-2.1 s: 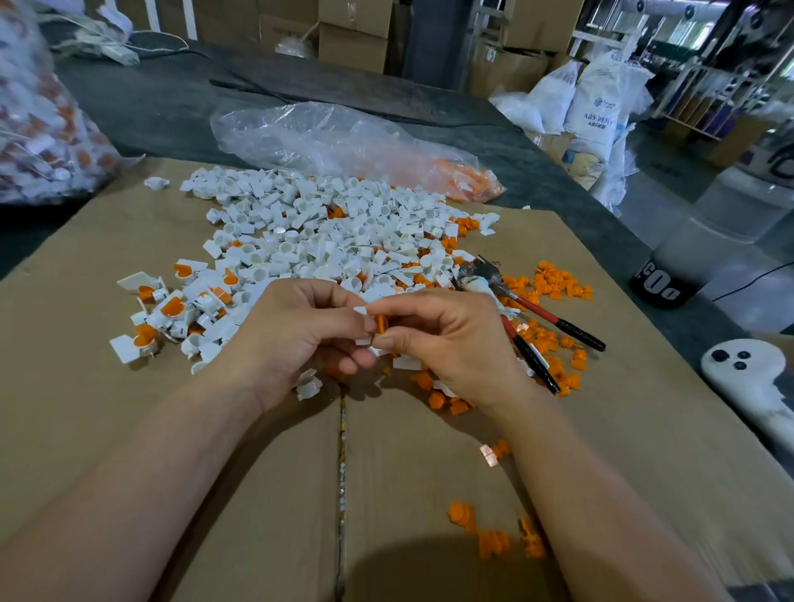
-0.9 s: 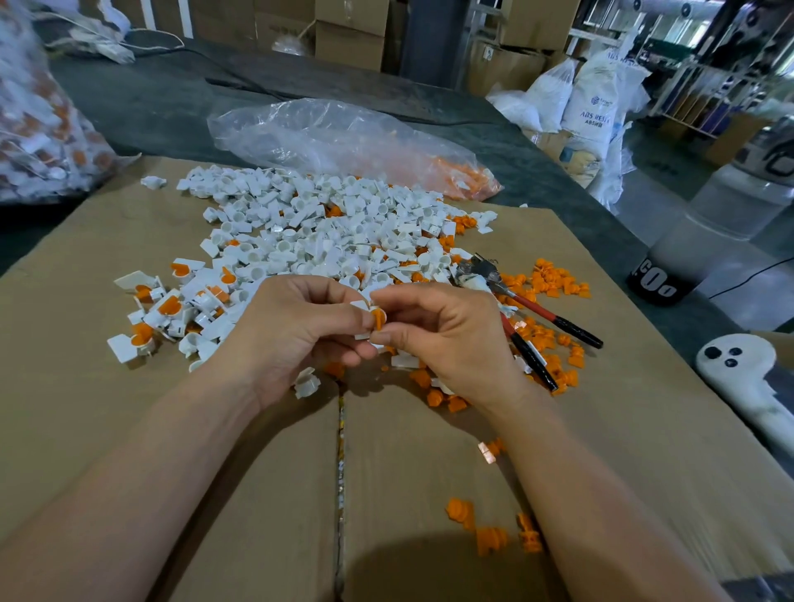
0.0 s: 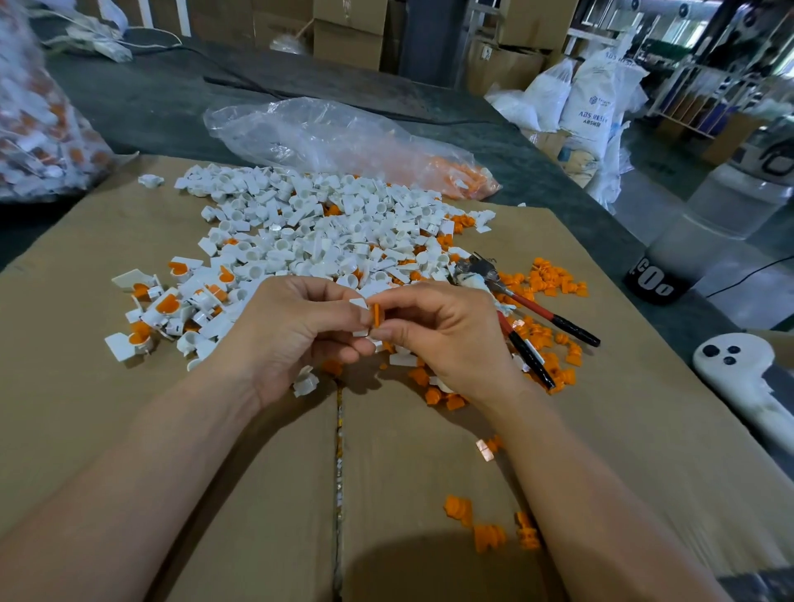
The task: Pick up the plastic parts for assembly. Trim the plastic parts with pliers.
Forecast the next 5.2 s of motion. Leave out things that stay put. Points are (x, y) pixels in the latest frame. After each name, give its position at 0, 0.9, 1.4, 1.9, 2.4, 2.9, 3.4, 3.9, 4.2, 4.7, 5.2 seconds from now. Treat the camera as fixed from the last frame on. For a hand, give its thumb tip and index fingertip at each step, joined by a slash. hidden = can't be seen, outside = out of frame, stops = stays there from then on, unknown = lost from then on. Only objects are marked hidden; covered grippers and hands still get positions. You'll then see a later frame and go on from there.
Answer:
pliers with red and black handles: (506, 300) (506, 300) (506, 300) (506, 300) (506, 300) (492, 293) (496, 286) (412, 275) (390, 281) (384, 286) (380, 288)
white plastic part with orange insert: (371, 315) (370, 316) (369, 313) (373, 316) (367, 311) (368, 310) (358, 289) (331, 262) (329, 259) (327, 260) (323, 264)
left hand: (377, 330)/(370, 319) (370, 329)/(364, 318) (374, 320)/(365, 313) (378, 325)/(372, 320) (370, 323)/(361, 313) (370, 319)/(361, 309) (363, 299)/(353, 287) (341, 267)/(328, 260) (337, 267)/(327, 258) (336, 267)/(329, 259) (333, 268)/(322, 264)
right hand: (375, 324)/(366, 278) (375, 321)/(363, 292) (377, 327)/(378, 264) (374, 322)/(366, 286) (451, 272)/(457, 250) (472, 335)/(517, 299) (522, 312)/(517, 277) (428, 307)/(425, 261) (409, 313)/(404, 268) (392, 323)/(409, 309) (393, 329)/(409, 324)

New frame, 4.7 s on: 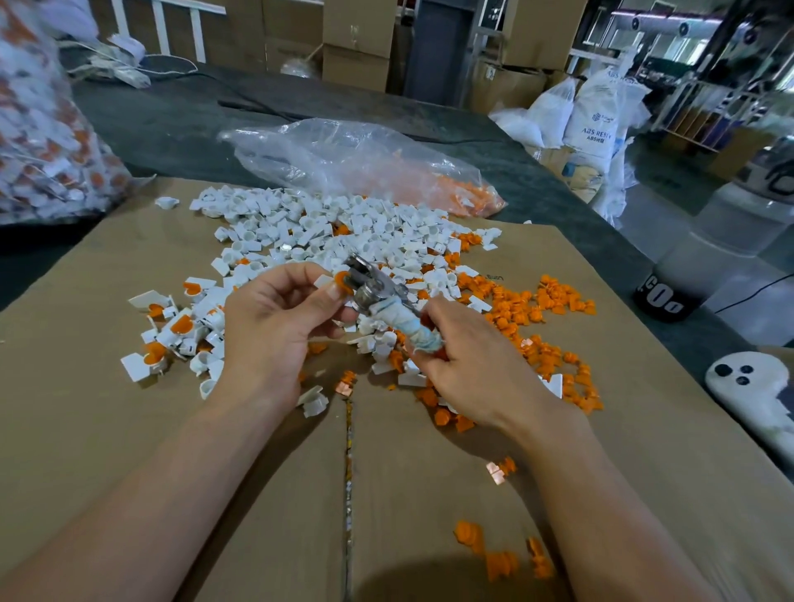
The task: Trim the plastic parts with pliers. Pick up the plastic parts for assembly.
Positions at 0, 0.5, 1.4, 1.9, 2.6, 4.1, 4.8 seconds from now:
pliers with red and black handles: (392, 308) (389, 311) (475, 283) (492, 303) (490, 313) (511, 329) (511, 329)
white plastic part with orange insert: (336, 283) (333, 287) (308, 281) hidden hidden hidden hidden
small orange plastic insert: hidden hidden hidden hidden hidden (401, 358) (390, 324)
left hand: (345, 290)/(338, 282) (342, 291)/(331, 288) (301, 272)/(319, 256) (223, 302)/(246, 266) (298, 331)/(307, 319) (376, 329)/(379, 299) (386, 343)/(379, 318)
right hand: (399, 344)/(416, 330) (401, 350)/(417, 345) (464, 309)/(489, 286) (474, 331)/(513, 297) (471, 334)/(510, 304) (381, 367)/(392, 347) (395, 326)/(386, 306)

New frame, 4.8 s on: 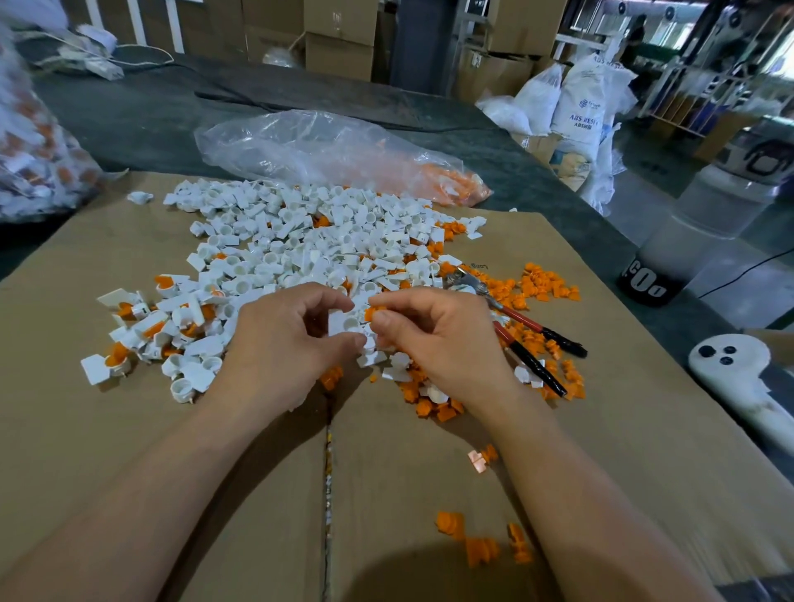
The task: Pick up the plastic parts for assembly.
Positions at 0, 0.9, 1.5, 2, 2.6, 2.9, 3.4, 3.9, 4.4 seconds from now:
small white plastic housing: (344, 321) (357, 323) (353, 315) (358, 312) (346, 320) stops
small orange plastic insert: (371, 314) (369, 323) (367, 316) (372, 316) (362, 327) stops
left hand: (367, 334)/(359, 309) (363, 334)/(371, 318) (361, 326)/(367, 314) (367, 325)/(371, 308) (356, 331)/(354, 324) (360, 338)/(359, 330) (359, 336)/(355, 331) (359, 339)/(354, 334) (361, 334)/(356, 327)
right hand: (375, 316)/(367, 296) (363, 324)/(372, 335) (357, 320)/(371, 322) (367, 327)/(352, 293) (360, 340)/(346, 296) (360, 339)/(349, 301) (361, 339)/(352, 303) stops

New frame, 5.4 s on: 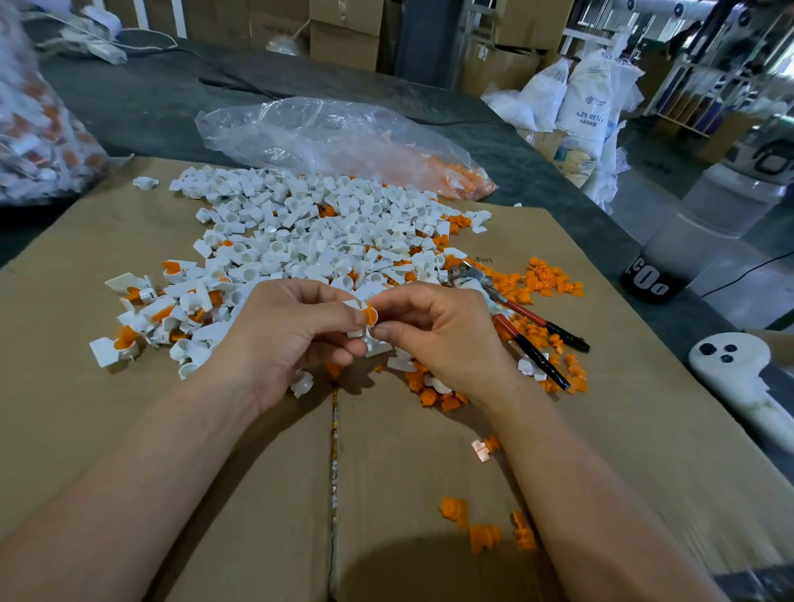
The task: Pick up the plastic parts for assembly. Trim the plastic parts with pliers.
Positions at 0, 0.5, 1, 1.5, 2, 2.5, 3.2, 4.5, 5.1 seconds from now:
pliers with red and black handles: (496, 308) (496, 308) (485, 300) (502, 273) (406, 264) (372, 283) (370, 290) (371, 290) (500, 265)
small white plastic housing: (359, 312) (358, 310) (357, 308) (347, 295) (317, 265) (306, 257) (305, 265) (305, 266) (258, 258)
small orange plastic insert: (371, 317) (370, 315) (369, 313) (360, 298) (331, 265) (321, 256) (316, 263) (318, 264) (267, 262)
left hand: (367, 324)/(360, 317) (365, 324)/(359, 315) (364, 325)/(358, 313) (359, 304)/(352, 298) (336, 268)/(326, 262) (327, 260)/(317, 254) (319, 265)/(314, 260) (318, 267)/(310, 263) (246, 243)/(263, 207)
right hand: (375, 326)/(362, 295) (408, 294)/(407, 271) (463, 328)/(506, 312) (496, 309)/(521, 269) (408, 300)/(417, 261) (375, 318)/(383, 271) (379, 326)/(378, 305) (379, 324)/(390, 304) (478, 291)/(518, 257)

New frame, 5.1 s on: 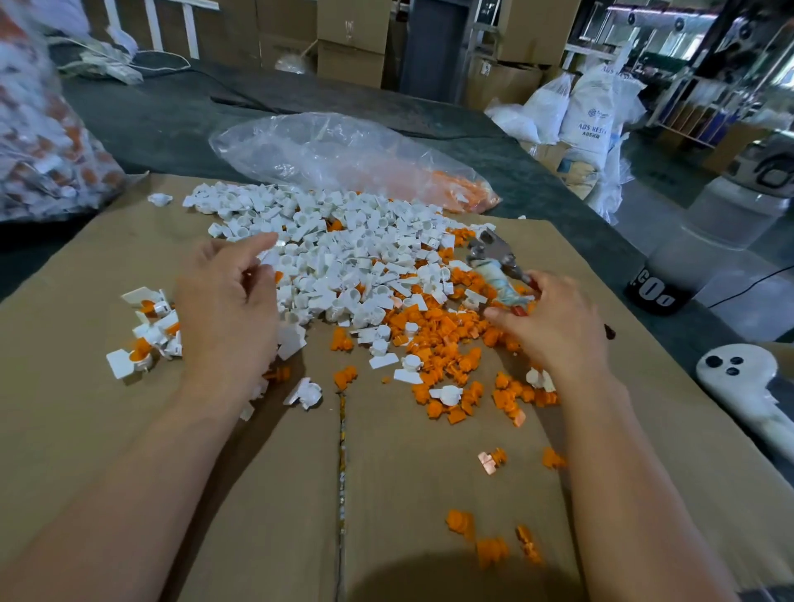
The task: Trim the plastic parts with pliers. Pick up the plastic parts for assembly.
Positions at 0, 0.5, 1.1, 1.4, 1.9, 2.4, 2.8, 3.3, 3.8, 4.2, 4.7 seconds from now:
pliers with red and black handles: (504, 278) (512, 291) (503, 298) (506, 295) (506, 292) (518, 312) stops
small white plastic housing: (268, 273) (249, 298) hidden hidden hidden hidden hidden hidden hidden hidden hidden
small orange plastic insert: (277, 277) (241, 295) hidden hidden hidden hidden hidden hidden hidden hidden hidden
white plastic part with orange insert: hidden hidden hidden (336, 336) (344, 302) (338, 288) (345, 290) (350, 290) (276, 291) hidden hidden
small orange plastic insert: (345, 376) (345, 376) (345, 376) (345, 376) (345, 376) (345, 376) (353, 368) (395, 331) (395, 335) stops
left hand: (257, 258)/(273, 223) (224, 311)/(254, 278) (305, 311)/(309, 301) (345, 306)/(341, 291) (352, 288)/(353, 297) (341, 278)/(339, 274) (340, 298)/(346, 269) (344, 301)/(355, 277) (282, 288)/(284, 273) (288, 318)/(293, 300) (313, 321)/(314, 318)
right hand: (482, 304)/(522, 270) (488, 312)/(529, 283) (484, 308)/(520, 286) (487, 296)/(521, 283) (474, 286)/(491, 263) (347, 352)/(346, 332) (344, 370)/(339, 353) (381, 335)/(379, 327) (383, 338)/(383, 333) stops

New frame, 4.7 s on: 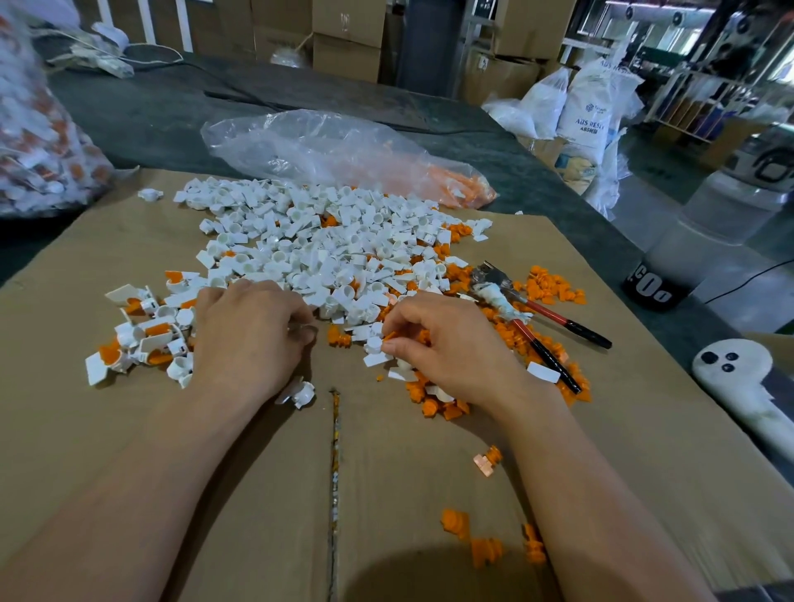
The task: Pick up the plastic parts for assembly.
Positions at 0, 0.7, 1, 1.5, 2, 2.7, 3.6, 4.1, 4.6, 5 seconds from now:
small white plastic housing: hidden hidden (355, 320) (357, 312) (348, 299) (346, 295) (360, 296) stops
small orange plastic insert: (388, 336) (394, 319) (372, 314) (370, 314) (360, 300) (362, 297) (376, 303) (377, 304) (375, 305) (377, 311)
left hand: (307, 318)/(308, 315) (336, 292)/(338, 278) (359, 333)/(369, 299) (358, 314)/(362, 307) (353, 311)/(346, 304) (351, 313)/(357, 290) (368, 301)/(373, 289) (370, 310)/(376, 296) (371, 314)/(367, 306) (375, 322)/(370, 315)
right hand: (377, 339)/(375, 333) (384, 311)/(389, 315) (372, 304)/(376, 309) (370, 310)/(370, 310) (362, 294)/(369, 299) (360, 286)/(378, 299) (363, 314)/(373, 319) (362, 317)/(358, 290) (361, 320)/(363, 287) (367, 328)/(364, 294)

